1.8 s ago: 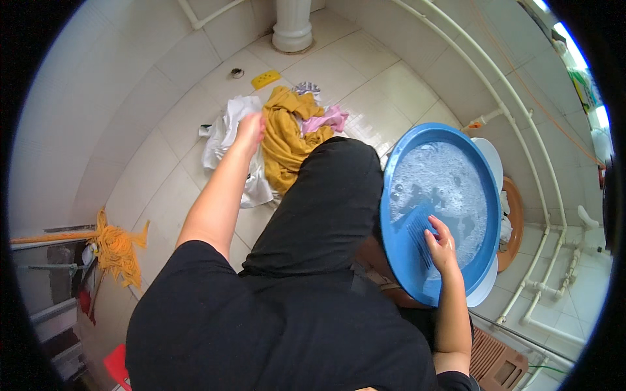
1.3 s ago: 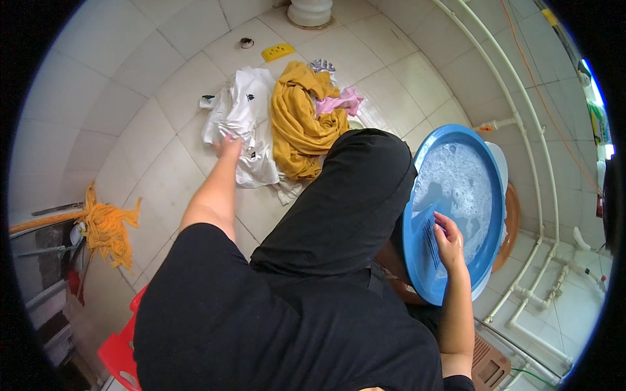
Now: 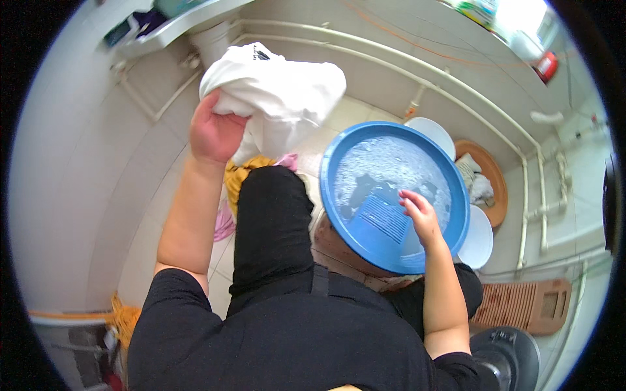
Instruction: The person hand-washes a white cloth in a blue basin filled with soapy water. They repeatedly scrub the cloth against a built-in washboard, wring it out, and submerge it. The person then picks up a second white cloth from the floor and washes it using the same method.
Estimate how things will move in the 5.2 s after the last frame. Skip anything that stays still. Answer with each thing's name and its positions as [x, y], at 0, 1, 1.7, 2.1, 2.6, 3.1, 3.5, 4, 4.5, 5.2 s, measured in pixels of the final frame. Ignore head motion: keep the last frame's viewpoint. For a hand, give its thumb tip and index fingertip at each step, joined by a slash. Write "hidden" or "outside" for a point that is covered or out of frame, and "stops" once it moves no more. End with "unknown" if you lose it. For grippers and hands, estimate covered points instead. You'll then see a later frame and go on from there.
white garment with small dark logo: [277, 94] [399, 194] [397, 167] [402, 171] [401, 172] [389, 184] [379, 187] [382, 172] [387, 173] [390, 206]
left hand: [210, 95]/[233, 75] [372, 221]/[374, 197] [381, 206]/[376, 179] [383, 212]/[380, 189] [386, 209]/[381, 189] [386, 208]/[388, 204] [367, 159]/[359, 160] [376, 165]/[373, 168] [389, 199]/[380, 193] [384, 173]/[367, 173]
right hand: [407, 200]/[402, 191] [395, 222]/[409, 197] [382, 183]/[398, 167] [384, 179]/[394, 179] [398, 185]/[409, 185] [419, 193]/[410, 191] [393, 199]/[412, 187] [392, 183]/[403, 185] [408, 183]/[417, 182] [416, 197]/[400, 187]

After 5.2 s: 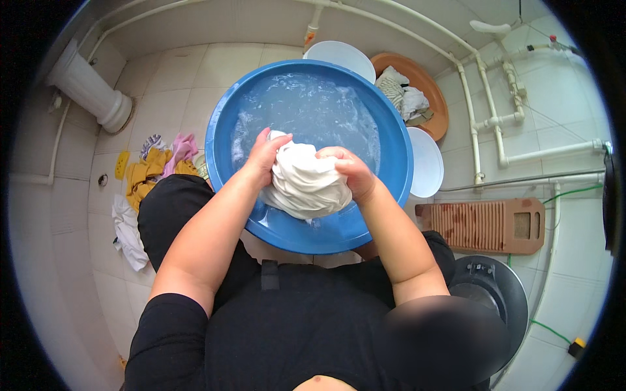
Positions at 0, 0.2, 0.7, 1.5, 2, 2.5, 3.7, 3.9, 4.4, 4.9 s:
white garment with small dark logo: [306, 180] [309, 171] [314, 188] [310, 144] [307, 146] [313, 180] [309, 141] stops
left hand: [288, 133]/[270, 134] [286, 139]/[296, 140] [309, 165]/[304, 166] [291, 144]/[276, 118] [288, 130]/[285, 130] [308, 166]/[306, 161] [286, 135]/[270, 118] [274, 125]/[264, 112] [218, 132]/[203, 131] [212, 148]/[200, 145]
right hand: [336, 166]/[310, 157] [337, 133]/[332, 130] [316, 174]/[314, 174] [340, 142]/[353, 127] [333, 144]/[333, 135] [317, 176]/[330, 156] [327, 147]/[339, 139] [334, 147]/[343, 137] [398, 152]/[410, 150] [397, 146]/[405, 145]

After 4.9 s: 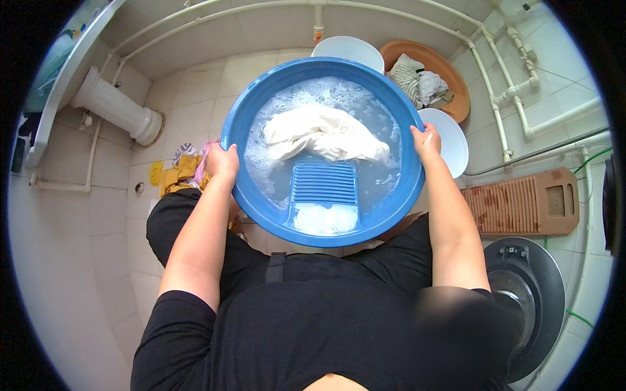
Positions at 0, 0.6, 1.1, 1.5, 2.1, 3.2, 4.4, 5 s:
white garment with small dark logo: [321, 133] [321, 133] [309, 123] [291, 120] [288, 132] [279, 127] [299, 123] [284, 123]
left hand: [232, 147]/[221, 145] [228, 152]/[216, 151] [319, 151]/[323, 151] [308, 131]/[330, 146] [298, 142]/[325, 143] [292, 129]/[310, 124] [305, 133]/[318, 136] [299, 138]/[316, 136]
right hand: [412, 127]/[422, 126] [409, 118]/[416, 113] [362, 145]/[364, 134] [332, 145]/[336, 139] [317, 146]/[324, 154] [289, 170]/[284, 150] [331, 135]/[338, 129] [292, 154]/[299, 155]

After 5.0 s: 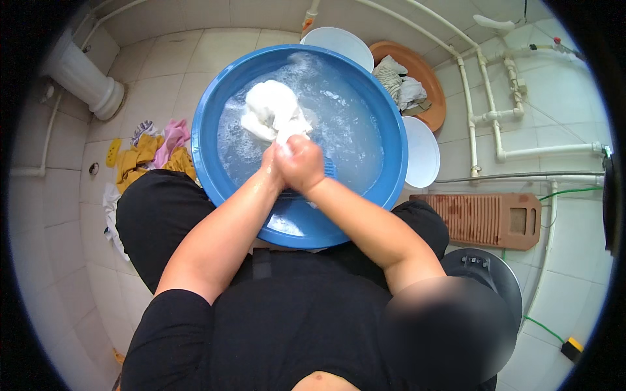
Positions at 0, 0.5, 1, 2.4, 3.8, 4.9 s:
white garment with small dark logo: [277, 115] [295, 123] [276, 116] [295, 152] [303, 148] [301, 144]
left hand: [282, 131]/[299, 131] [288, 131]/[295, 129] [288, 127]/[306, 128] [297, 155]/[290, 138] [287, 126]/[290, 136] [269, 109]/[296, 113]
right hand: [276, 150]/[283, 151] [338, 137]/[349, 145] [285, 150]/[295, 140] [317, 148]/[315, 145] [358, 130]/[358, 134] [310, 113]/[310, 111]

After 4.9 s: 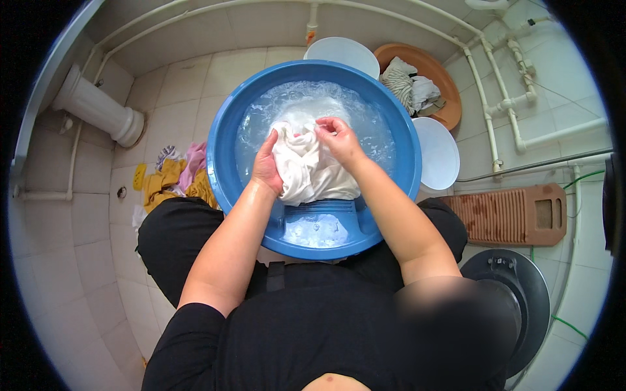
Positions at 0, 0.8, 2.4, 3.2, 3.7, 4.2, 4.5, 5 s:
left hand: [274, 129]/[302, 129] [299, 147]/[305, 159] [292, 147]/[291, 133] [282, 131]/[302, 131] [307, 146]/[321, 152] [293, 157]/[298, 166] [307, 144]/[320, 149] [295, 152]/[296, 132]
right hand: [316, 127]/[317, 125] [287, 180]/[296, 184] [367, 128]/[358, 129] [319, 146]/[318, 141] [312, 150]/[318, 160] [284, 187]/[290, 191] [335, 137]/[336, 145] [344, 128]/[327, 136]

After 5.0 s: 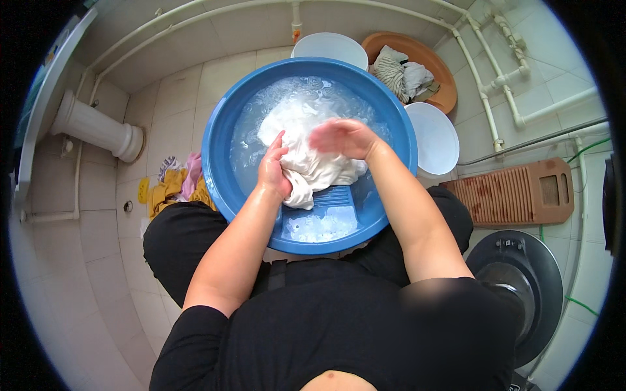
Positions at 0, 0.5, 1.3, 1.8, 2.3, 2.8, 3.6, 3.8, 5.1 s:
white garment with small dark logo: [307, 152] [302, 149] [304, 145] [301, 145] [299, 145] [301, 148] [309, 153] [310, 163] [294, 165]
left hand: [287, 150]/[287, 130] [276, 145]/[282, 137] [298, 151]/[312, 153] [290, 150]/[304, 152] [298, 152]/[314, 156] [275, 120]/[295, 110] [289, 147]/[303, 149] [296, 144]/[312, 145] [253, 128]/[281, 125]
right hand: [333, 121]/[316, 131] [280, 146]/[287, 150] [289, 170]/[294, 178] [282, 185]/[292, 191] [304, 147]/[311, 163] [318, 133]/[310, 132] [281, 182]/[288, 177] [303, 147]/[308, 149] [315, 160]/[311, 155]

